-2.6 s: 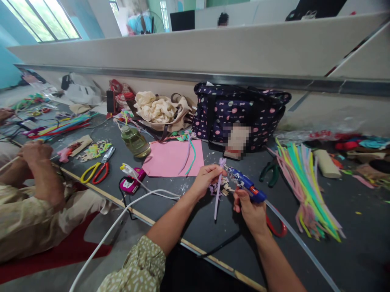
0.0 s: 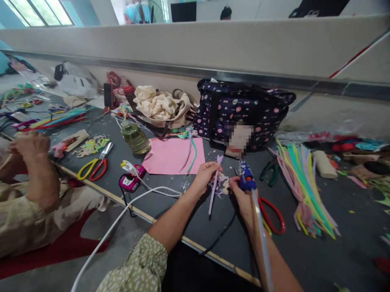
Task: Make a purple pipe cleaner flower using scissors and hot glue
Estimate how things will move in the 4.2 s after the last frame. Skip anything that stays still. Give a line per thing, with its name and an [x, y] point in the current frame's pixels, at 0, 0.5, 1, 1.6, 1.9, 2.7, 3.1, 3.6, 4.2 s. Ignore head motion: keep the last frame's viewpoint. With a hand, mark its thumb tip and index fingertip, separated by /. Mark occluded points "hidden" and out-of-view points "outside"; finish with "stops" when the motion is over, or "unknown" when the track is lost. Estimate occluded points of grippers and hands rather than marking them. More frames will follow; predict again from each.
purple pipe cleaner flower: [214, 185] [218, 192] [217, 193] [218, 193] [219, 193] [213, 191] stops
blue hot glue gun: [246, 177] [262, 181] [263, 181] [258, 181] [260, 181] [259, 181] [257, 181] stops
left hand: [221, 164]/[221, 171] [231, 174]/[229, 182] [232, 176]/[230, 184] [233, 176]/[230, 184] [233, 176]/[230, 184] [230, 183]/[228, 188] [230, 184]/[228, 189] [230, 186]/[229, 191] [229, 189]/[229, 193]
right hand: [231, 180]/[236, 180] [242, 180]/[247, 179] [245, 179]/[246, 178] [240, 180]/[243, 179] [241, 180]/[244, 178] [243, 180]/[244, 178] [240, 181]/[244, 179] stops

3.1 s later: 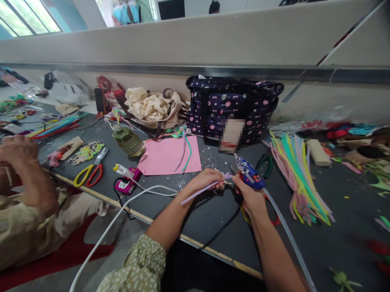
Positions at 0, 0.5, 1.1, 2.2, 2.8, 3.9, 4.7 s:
purple pipe cleaner flower: [207, 188] [206, 189] [207, 190] [212, 182] [215, 184] [218, 185] [220, 182]
blue hot glue gun: [250, 174] [248, 174] [248, 175] [253, 175] [254, 174] [254, 174] [259, 174]
left hand: [224, 180]/[222, 185] [223, 182]/[223, 187] [223, 184]/[223, 189] [222, 168]/[220, 170] [228, 176]/[224, 179] [231, 181]/[227, 182] [229, 178]/[226, 181]
right hand: [233, 176]/[238, 173] [232, 176]/[237, 177] [232, 177]/[238, 177] [238, 174]/[240, 175] [236, 175]/[241, 174] [236, 175]/[240, 176] [242, 174]/[245, 174]

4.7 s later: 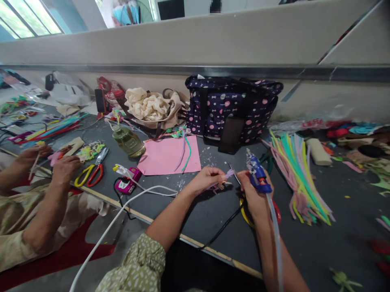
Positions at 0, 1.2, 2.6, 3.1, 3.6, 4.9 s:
purple pipe cleaner flower: [219, 182] [215, 183] [213, 179] [208, 177] [210, 177] [212, 177]
blue hot glue gun: [258, 174] [256, 175] [260, 175] [244, 180] stops
left hand: [228, 178]/[226, 181] [227, 177]/[225, 180] [221, 167]/[222, 171] [216, 162]/[215, 165] stops
right hand: [241, 174]/[245, 174] [240, 175]/[242, 170] [243, 175]/[246, 174] [232, 181]/[233, 182] [230, 183]/[231, 183] [229, 183]/[231, 183]

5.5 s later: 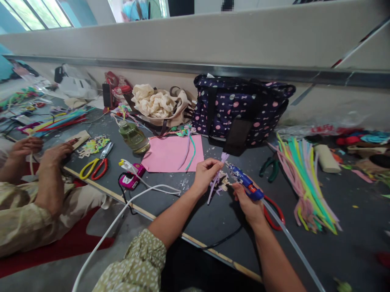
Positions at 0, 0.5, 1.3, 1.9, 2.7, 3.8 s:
blue hot glue gun: [246, 182] [249, 181] [238, 173] [238, 171] [243, 172] hidden
left hand: [223, 163]/[222, 167] [220, 160]/[219, 165] [216, 159]/[215, 162] [216, 159]/[216, 164] [220, 162]/[219, 166] [227, 169]/[225, 171]
right hand: [233, 184]/[235, 184] [235, 182]/[238, 184] [228, 177]/[235, 175] [230, 177]/[237, 174] [231, 176]/[238, 176] unknown

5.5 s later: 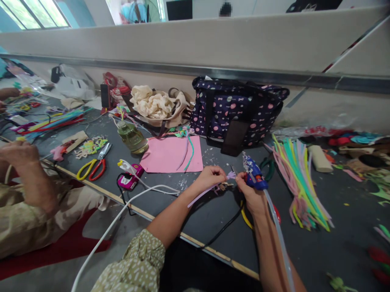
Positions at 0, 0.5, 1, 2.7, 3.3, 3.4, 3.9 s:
purple pipe cleaner flower: [211, 188] [211, 188] [211, 188] [214, 181] stops
blue hot glue gun: [254, 173] [255, 174] [255, 174] [254, 175] [243, 179] stops
left hand: [225, 179]/[226, 181] [225, 180]/[226, 182] [226, 181]/[226, 183] [223, 166]/[222, 169] stops
right hand: [237, 176]/[241, 176] [237, 176]/[241, 175] [237, 176]/[242, 176] [239, 176]/[238, 179] [231, 182]/[231, 182] stops

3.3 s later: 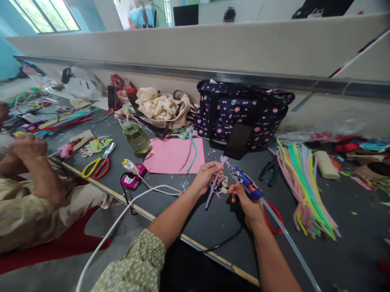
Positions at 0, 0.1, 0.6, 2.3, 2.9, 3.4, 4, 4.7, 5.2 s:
purple pipe cleaner flower: [215, 182] [215, 182] [215, 182] [208, 175] [205, 174] [204, 174] [208, 177] [220, 186] [218, 183]
blue hot glue gun: [246, 182] [246, 183] [246, 183] [229, 182] [225, 185] [227, 185] [247, 179] [250, 180] [254, 181]
left hand: [222, 166]/[222, 169] [223, 166]/[222, 169] [224, 166]/[223, 170] [214, 160]/[212, 161] [208, 157]/[205, 162] [206, 156]/[205, 160] [214, 160]/[212, 164] [232, 177]/[226, 175] [229, 173]/[222, 172]
right hand: [234, 185]/[234, 185] [234, 185]/[234, 185] [234, 185]/[234, 186] [223, 191]/[227, 186] [224, 190]/[225, 187] [223, 191]/[225, 187] [231, 183]/[233, 181] [230, 180]/[236, 177] [234, 180]/[240, 178]

